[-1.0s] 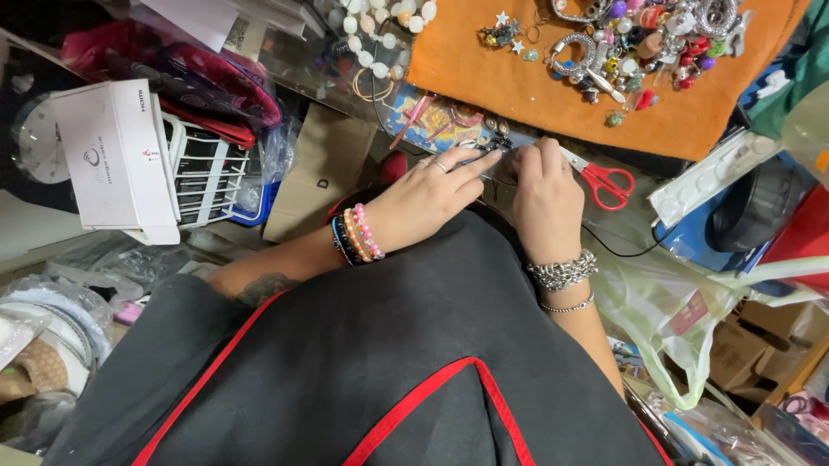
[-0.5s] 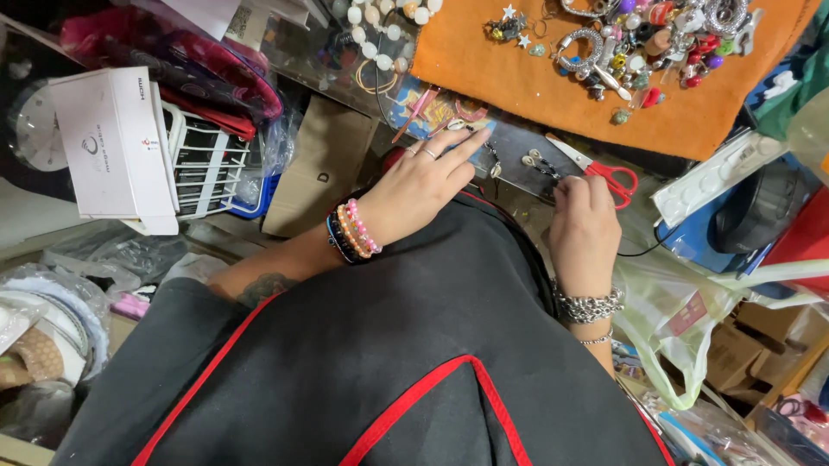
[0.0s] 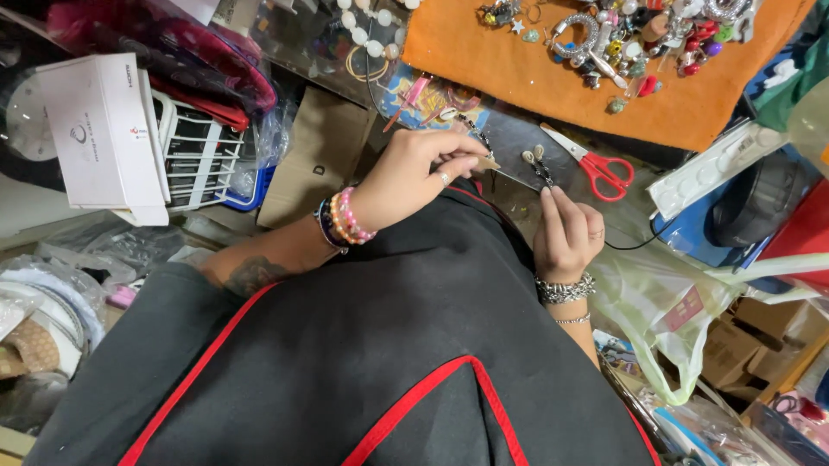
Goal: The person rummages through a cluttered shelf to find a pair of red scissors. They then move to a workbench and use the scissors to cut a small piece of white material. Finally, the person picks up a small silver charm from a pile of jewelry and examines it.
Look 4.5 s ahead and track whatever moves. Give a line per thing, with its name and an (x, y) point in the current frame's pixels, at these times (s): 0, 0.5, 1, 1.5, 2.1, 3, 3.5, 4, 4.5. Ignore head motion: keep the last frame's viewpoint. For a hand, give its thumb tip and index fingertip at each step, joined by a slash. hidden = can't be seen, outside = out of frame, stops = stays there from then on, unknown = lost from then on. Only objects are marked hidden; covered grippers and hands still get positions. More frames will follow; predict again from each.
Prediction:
black beaded cord necklace with shells: (510, 172) (547, 189) (556, 180) (561, 185) (550, 193) (489, 150) (473, 123) (485, 137) (563, 148)
left hand: (475, 159)/(487, 156) (529, 174)/(546, 162) (552, 168)/(568, 159) (548, 171)/(562, 178) (543, 181)/(553, 186) (486, 131)/(495, 135) (450, 105)/(466, 89) (466, 115)/(479, 100) (546, 140)/(552, 125)
right hand: (553, 200)/(543, 189) (580, 184)/(577, 186) (572, 185)/(610, 186) (577, 186)/(595, 185) (552, 187)/(563, 180) (530, 138)/(536, 119) (476, 149)/(476, 133) (500, 169)/(499, 162) (575, 152)/(574, 169)

